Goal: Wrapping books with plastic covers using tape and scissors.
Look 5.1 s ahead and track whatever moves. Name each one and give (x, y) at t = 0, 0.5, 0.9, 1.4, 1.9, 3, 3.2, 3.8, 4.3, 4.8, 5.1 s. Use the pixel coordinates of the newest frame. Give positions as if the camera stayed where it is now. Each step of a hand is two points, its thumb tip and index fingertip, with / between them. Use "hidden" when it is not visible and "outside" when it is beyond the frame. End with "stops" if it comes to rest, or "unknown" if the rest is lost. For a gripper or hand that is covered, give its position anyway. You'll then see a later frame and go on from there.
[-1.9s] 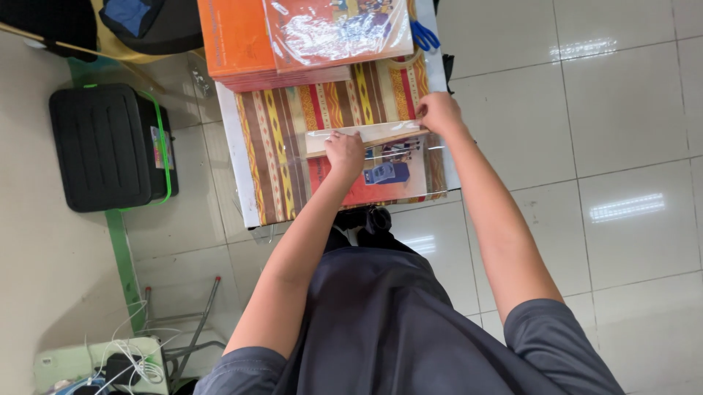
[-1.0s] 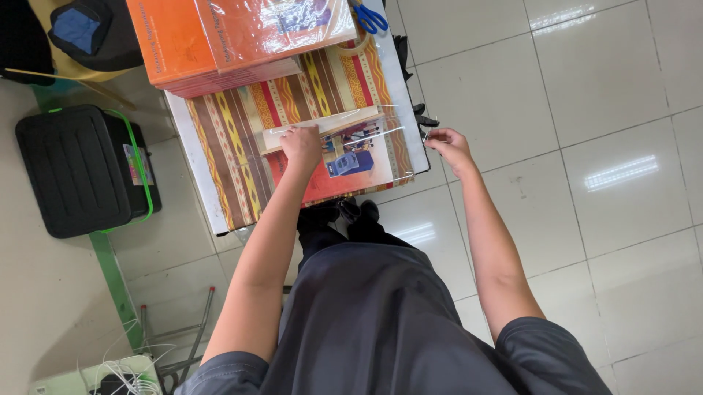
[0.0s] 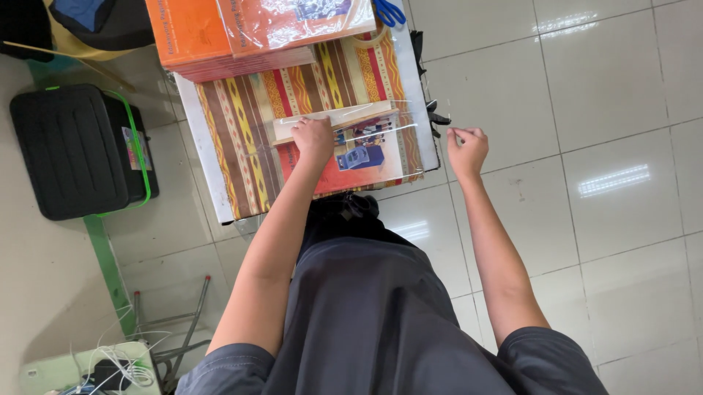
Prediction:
small piece of clear tape: (449, 125) (440, 99) (327, 91) (330, 108) (331, 112) (333, 119) (331, 119) hidden hidden hidden hidden
left hand: (332, 132)/(323, 125) (322, 125)/(316, 124) (324, 137)/(324, 122) (332, 156)/(321, 122) (344, 164)/(307, 109) (333, 121)/(315, 125) (322, 125)/(315, 125) (321, 128)/(314, 125) (322, 133)/(315, 123) (320, 128)/(319, 128) (323, 124)/(323, 120)
right hand: (450, 131)/(453, 129) (439, 107)/(442, 104) (332, 93)/(333, 83) (336, 109)/(338, 106) (334, 112)/(344, 99) (336, 118)/(338, 112) (334, 118)/(339, 115) (343, 119)/(345, 118) (347, 118)/(349, 114) (352, 119)/(355, 118) (353, 118)/(357, 119)

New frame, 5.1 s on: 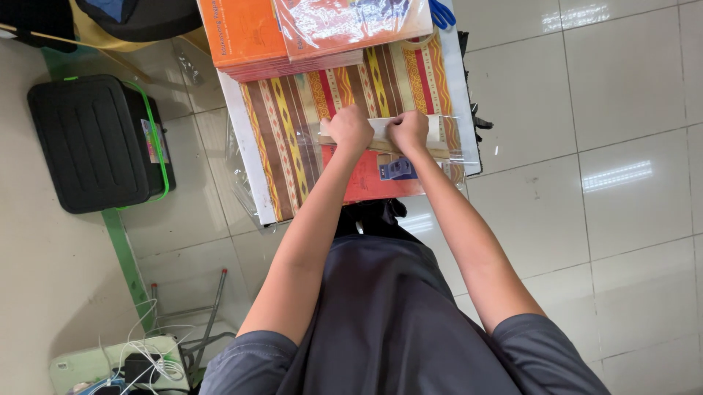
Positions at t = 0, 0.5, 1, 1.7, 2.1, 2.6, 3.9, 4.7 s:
orange book in clear plastic cover: (381, 161) (381, 159) (383, 157) (380, 169) (380, 167) (380, 168) (375, 169) (345, 122)
left hand: (360, 129)/(360, 124) (366, 119)/(370, 122) (370, 118)/(372, 120) (355, 138)/(348, 131) (367, 135)/(351, 128) (345, 127)/(350, 129) (347, 144)/(347, 124) (313, 123)/(320, 109)
right hand: (389, 122)/(393, 123) (393, 123)/(393, 123) (391, 122)/(394, 122) (390, 135)/(407, 133) (377, 138)/(405, 136) (397, 129)/(411, 131) (369, 154)/(380, 125) (407, 84)/(387, 97)

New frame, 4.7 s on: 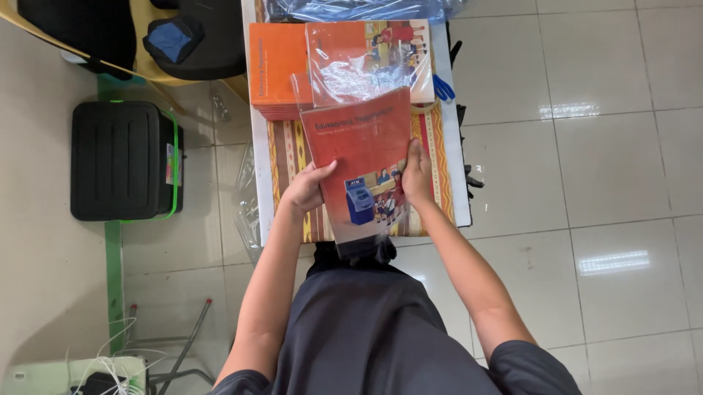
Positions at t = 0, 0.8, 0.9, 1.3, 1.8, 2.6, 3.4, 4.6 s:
orange book in clear plastic cover: (360, 165) (370, 153) (359, 148) (331, 141) (363, 151) (310, 143) (303, 143) (278, 192)
blue-handled scissors: (442, 87) (442, 87) (442, 87) (442, 87) (442, 87) (419, 91) (433, 129) (345, 181)
left hand: (332, 161)/(340, 150) (351, 172)/(353, 154) (343, 166)/(344, 149) (316, 155)/(317, 137) (348, 195)/(355, 178) (317, 186)/(321, 173) (301, 184)/(313, 178) (285, 214)/(285, 212)
right hand: (419, 140)/(400, 149) (428, 112)/(412, 115) (417, 115)/(407, 114) (395, 144)/(394, 149) (423, 148)/(420, 149) (418, 99)/(424, 90) (420, 145)/(407, 143) (341, 193)/(342, 195)

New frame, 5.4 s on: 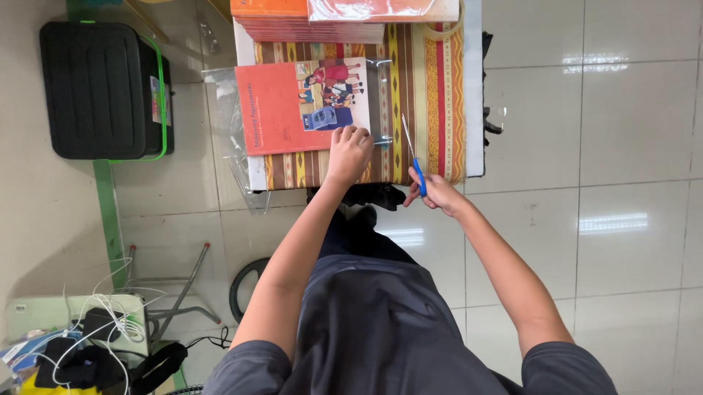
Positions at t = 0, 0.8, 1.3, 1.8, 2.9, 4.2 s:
blue-handled scissors: (415, 162) (390, 174) (383, 172) (389, 175) (385, 173) (433, 125)
left hand: (368, 145)/(370, 138) (374, 143)/(376, 134) (374, 139)/(375, 133) (370, 142)/(375, 131) (371, 140)/(374, 130) (376, 144)/(365, 113)
right hand: (411, 168)/(412, 191) (388, 181)/(387, 202) (379, 182)/(379, 201) (385, 186)/(384, 205) (380, 183)/(382, 201) (409, 136)/(408, 138)

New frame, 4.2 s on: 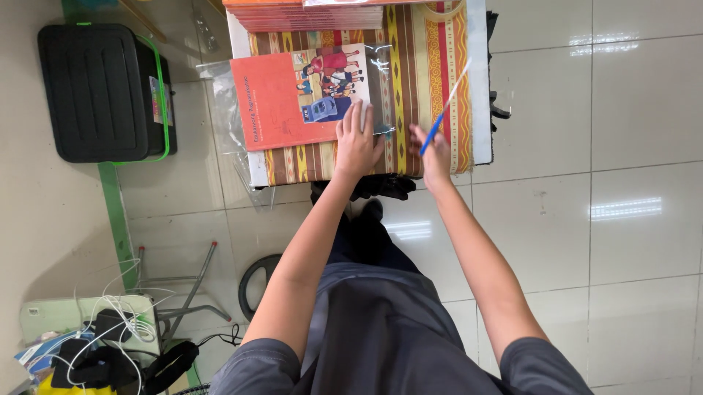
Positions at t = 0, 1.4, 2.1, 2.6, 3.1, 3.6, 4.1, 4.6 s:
blue-handled scissors: (442, 115) (410, 152) (419, 171) (398, 172) (394, 171) (396, 173) (399, 185) (395, 168)
left hand: (382, 137)/(371, 106) (422, 117)/(414, 137) (379, 134)/(377, 117) (373, 140)/(374, 126) (381, 138)/(380, 125) stops
right hand: (417, 128)/(415, 129) (413, 150)/(400, 154) (423, 178)/(415, 193) (400, 182)/(397, 201) (389, 185)/(394, 201) (393, 187)/(394, 203) (396, 195)/(398, 213) (392, 180)/(395, 199)

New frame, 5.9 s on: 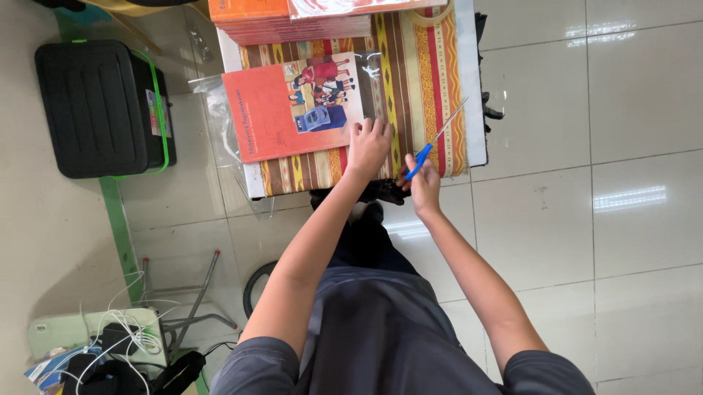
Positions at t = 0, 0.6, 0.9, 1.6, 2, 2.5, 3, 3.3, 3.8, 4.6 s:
orange book in clear plastic cover: (293, 108) (305, 112) (305, 124) (325, 114) (303, 123) (300, 137) (302, 140) (300, 143) (303, 140) (317, 142)
blue-handled scissors: (429, 145) (433, 137) (436, 131) (451, 108) (485, 130) (484, 141) (483, 146) (473, 157) (471, 155) (463, 149)
left hand: (388, 138)/(385, 129) (343, 85)/(335, 54) (348, 110)/(338, 72) (325, 75)/(333, 69) (252, 48)/(261, 25) (248, 66)/(259, 37) (273, 74)/(282, 69) (275, 77)/(286, 68) (280, 72)/(289, 64) (301, 74)/(309, 65)
right hand: (411, 155)/(409, 162) (410, 148)/(412, 153) (411, 145)/(414, 149) (442, 129)/(441, 126) (477, 161)/(489, 154) (485, 188)/(515, 170) (484, 190)/(520, 176) (474, 202)/(512, 182) (477, 190)/(506, 183) (465, 189)/(494, 186)

